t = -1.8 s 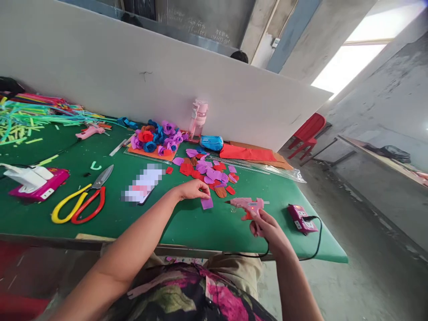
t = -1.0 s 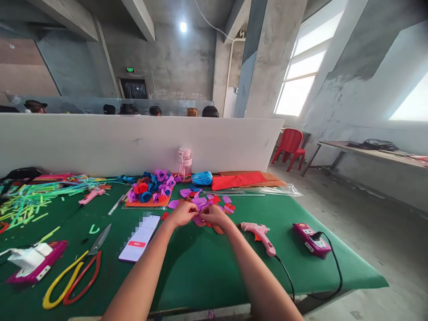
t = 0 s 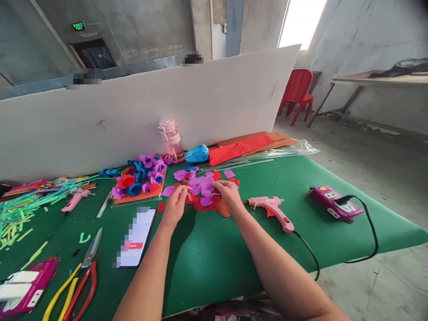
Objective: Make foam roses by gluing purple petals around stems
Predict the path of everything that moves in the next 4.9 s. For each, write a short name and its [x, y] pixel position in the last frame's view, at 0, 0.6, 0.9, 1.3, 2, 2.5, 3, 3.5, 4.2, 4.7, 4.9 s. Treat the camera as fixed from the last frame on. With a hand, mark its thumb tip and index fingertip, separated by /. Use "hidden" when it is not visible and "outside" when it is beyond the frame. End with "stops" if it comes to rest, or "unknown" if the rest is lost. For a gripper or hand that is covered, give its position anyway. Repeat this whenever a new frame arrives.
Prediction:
purple foam petal on a short stem: [207, 185] [205, 182] [202, 184] [204, 182] [205, 182] [204, 182] [206, 181] [204, 181] [201, 181] [198, 181] [197, 181]
left hand: [189, 190]/[192, 190] [198, 193]/[197, 196] [200, 194]/[198, 196] [203, 195]/[200, 197] [204, 196]/[203, 198] [205, 197]/[203, 197] [205, 196]/[203, 197] [206, 197]/[205, 198] [205, 196]/[203, 198] [204, 196]/[202, 195] [204, 196]/[202, 194]
right hand: [212, 185]/[211, 190] [210, 183]/[207, 188] [208, 185]/[205, 192] [209, 183]/[206, 189] [209, 182]/[208, 187] [209, 181]/[208, 187] [211, 180]/[209, 185] [208, 182]/[206, 187] [206, 183]/[204, 187] [199, 190]/[199, 184] [200, 189]/[201, 184]

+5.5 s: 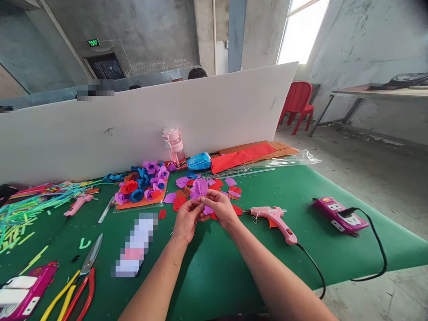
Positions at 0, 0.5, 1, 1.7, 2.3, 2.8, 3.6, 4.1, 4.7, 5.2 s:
purple foam petal on a short stem: [199, 188] [199, 188] [198, 189] [199, 189] [194, 193] [193, 193] stops
left hand: [205, 204]/[204, 203] [206, 204]/[203, 204] [206, 205]/[203, 203] [193, 198]/[194, 198] [194, 201]/[195, 198] [196, 201]/[195, 199] [195, 200]/[193, 199] [194, 202]/[196, 201] stops
right hand: [201, 198]/[201, 197] [202, 196]/[200, 200] [202, 196]/[201, 200] [202, 198]/[202, 198] [199, 202]/[200, 205] [198, 202]/[200, 204] [194, 205]/[197, 206] [198, 205]/[199, 208] stops

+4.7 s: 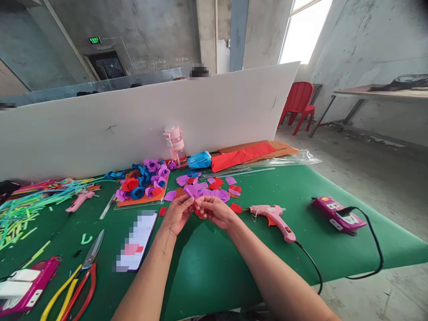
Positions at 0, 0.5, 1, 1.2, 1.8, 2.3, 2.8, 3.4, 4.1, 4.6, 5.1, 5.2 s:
right hand: [198, 203]/[198, 205] [198, 201]/[200, 205] [197, 205]/[198, 205] [198, 202]/[198, 206] [198, 201]/[199, 205] [196, 205]/[196, 207] [194, 203]/[194, 208] [195, 202]/[194, 207] [192, 205]/[190, 204] [192, 203]/[191, 206] [190, 205]/[189, 207] [190, 205]/[189, 206]

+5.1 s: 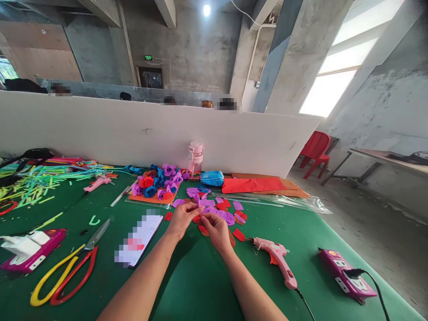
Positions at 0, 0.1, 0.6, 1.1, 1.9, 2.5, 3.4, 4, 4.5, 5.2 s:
left hand: [204, 209]/[205, 207] [204, 209]/[205, 208] [205, 209]/[205, 211] [205, 210]/[205, 207] [211, 216]/[211, 220] [213, 217]/[212, 221] [208, 211]/[206, 213] [200, 206]/[202, 207] [201, 208]/[203, 209] [215, 228]/[213, 227]
right hand: [201, 216]/[199, 217] [201, 216]/[199, 217] [201, 217]/[199, 219] [204, 214]/[202, 216] [209, 215]/[209, 210] [211, 214]/[211, 208] [234, 204]/[230, 204] [226, 214]/[225, 217] [216, 217]/[216, 215] [215, 229]/[216, 229]

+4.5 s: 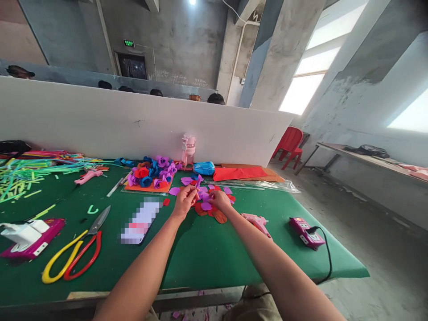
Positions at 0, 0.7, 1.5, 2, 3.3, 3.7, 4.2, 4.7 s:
pink hot glue gun: [257, 222] [257, 222] [258, 222] [254, 223] [243, 229] [236, 227] [229, 228] [227, 229]
purple foam petal: hidden [207, 211] [207, 220] [208, 226] stops
left hand: [198, 190]/[199, 192] [211, 205]/[209, 205] [209, 216]/[205, 216] [209, 222]/[207, 223] stops
right hand: [210, 200]/[210, 198] [212, 206]/[212, 207] [262, 231]/[263, 231] [256, 227]/[252, 232] [241, 238]/[240, 239] [235, 236]/[235, 238] [229, 239]/[230, 241] [228, 240]/[227, 238]

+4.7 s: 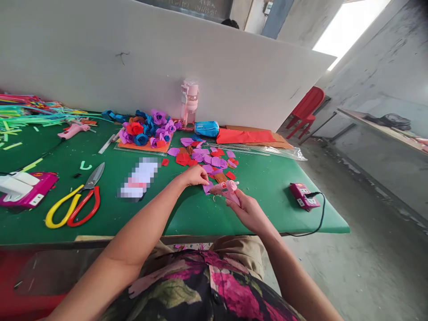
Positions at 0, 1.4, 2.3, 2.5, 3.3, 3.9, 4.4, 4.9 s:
right hand: [228, 200]/[227, 198] [229, 198]/[228, 199] [230, 199]/[234, 202] [231, 198]/[234, 202] [233, 198]/[236, 202] [235, 197]/[238, 201] [227, 200]/[229, 203] [233, 198]/[236, 202]

